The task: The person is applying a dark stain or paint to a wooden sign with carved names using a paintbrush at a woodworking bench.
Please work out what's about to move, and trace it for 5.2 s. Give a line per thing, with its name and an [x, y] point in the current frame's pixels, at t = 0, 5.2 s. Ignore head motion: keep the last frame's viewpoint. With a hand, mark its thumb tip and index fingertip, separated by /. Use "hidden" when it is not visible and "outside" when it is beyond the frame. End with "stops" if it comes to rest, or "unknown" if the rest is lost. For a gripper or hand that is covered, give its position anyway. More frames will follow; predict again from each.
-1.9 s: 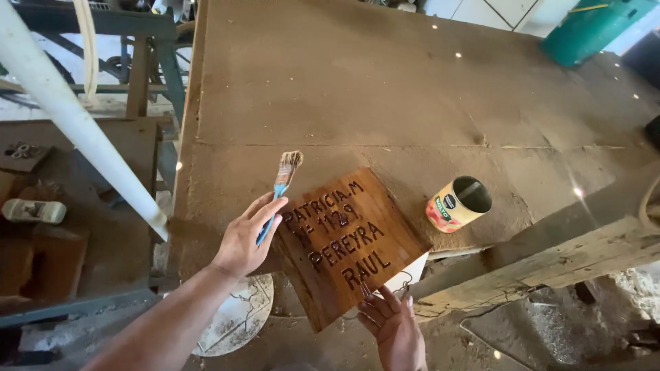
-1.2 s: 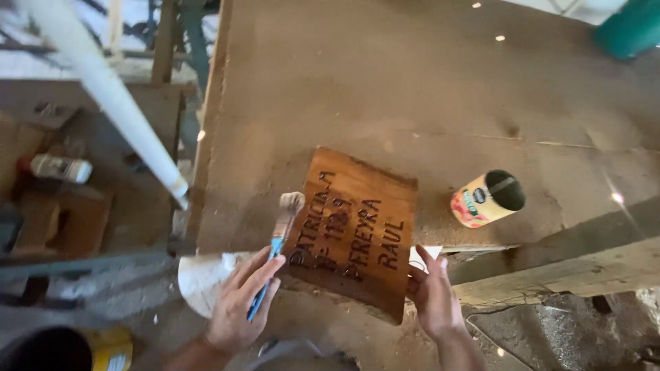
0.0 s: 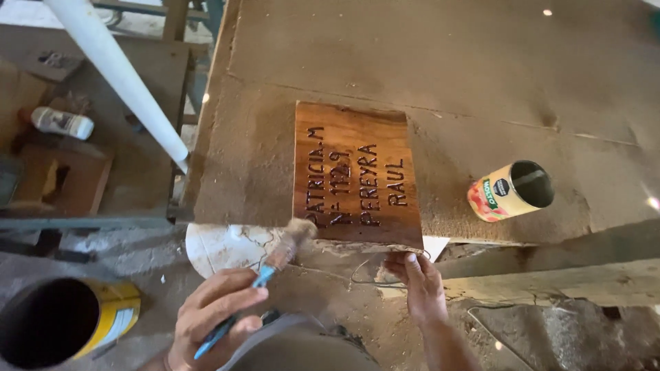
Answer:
blue-handled paintbrush: [265, 274] [448, 334]
left hand: [259, 320]/[265, 292] [455, 333]/[460, 323]

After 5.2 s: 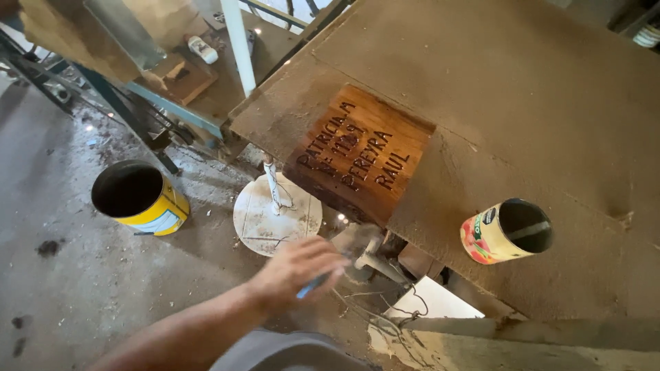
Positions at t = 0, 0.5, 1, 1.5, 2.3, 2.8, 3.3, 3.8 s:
blue-handled paintbrush: [332, 262] [338, 258] [333, 271] [277, 245] [250, 202] [239, 197] [227, 189] [295, 220]
left hand: [338, 265]/[348, 261] [333, 266]/[348, 254] [334, 280]/[337, 282] [269, 241]/[269, 238] [185, 195]/[191, 196] [183, 200]/[191, 202] [180, 210]/[190, 212] [184, 219]/[193, 218]

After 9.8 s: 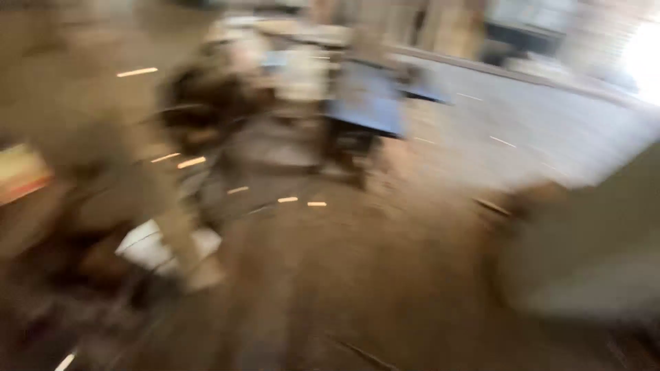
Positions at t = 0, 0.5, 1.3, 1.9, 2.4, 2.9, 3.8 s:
blue-handled paintbrush: hidden [170, 340] [21, 295] [3, 248] outside outside outside

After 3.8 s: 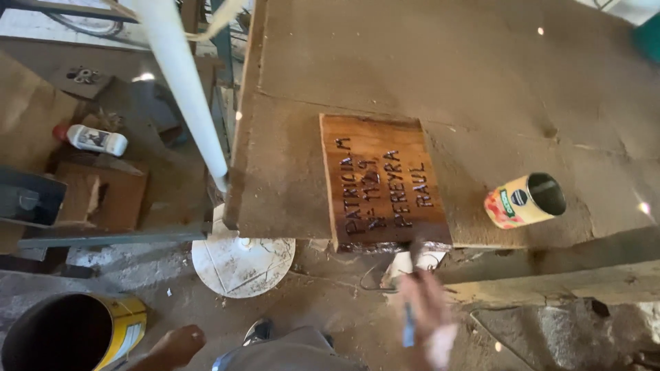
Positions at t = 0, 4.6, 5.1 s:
blue-handled paintbrush: [411, 289] [501, 316] [378, 318]
right hand: [401, 284]/[399, 283] [497, 306]/[491, 297] [368, 317]/[371, 312]

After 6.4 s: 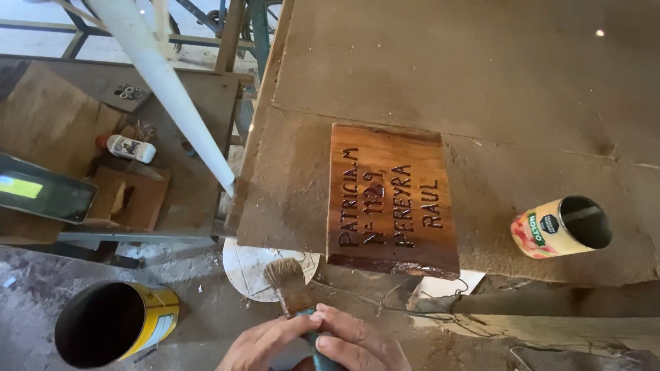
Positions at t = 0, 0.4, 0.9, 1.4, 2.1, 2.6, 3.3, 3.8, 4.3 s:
blue-handled paintbrush: [307, 319] [230, 304] [214, 307] [260, 301] [270, 295] [291, 195] [315, 199] [317, 205] [280, 247]
wooden sign with carved names: [391, 200] [391, 200] [393, 203] [411, 210] [412, 242] [412, 243] [413, 246] [410, 243] [381, 223]
left hand: [313, 360]/[321, 320] [248, 348]/[244, 309] [232, 354]/[228, 306] [274, 359]/[277, 302] [281, 340]/[282, 295] [297, 230]/[298, 187] [321, 241]/[320, 192] [315, 244]/[324, 200] [295, 286]/[290, 243]
right hand: outside/[320, 345] [334, 297]/[324, 276] [352, 294]/[344, 277] [369, 301]/[381, 300] outside/[399, 339] [399, 356]/[415, 332] [414, 357]/[445, 333] [420, 360]/[450, 331] [443, 313]/[455, 278]

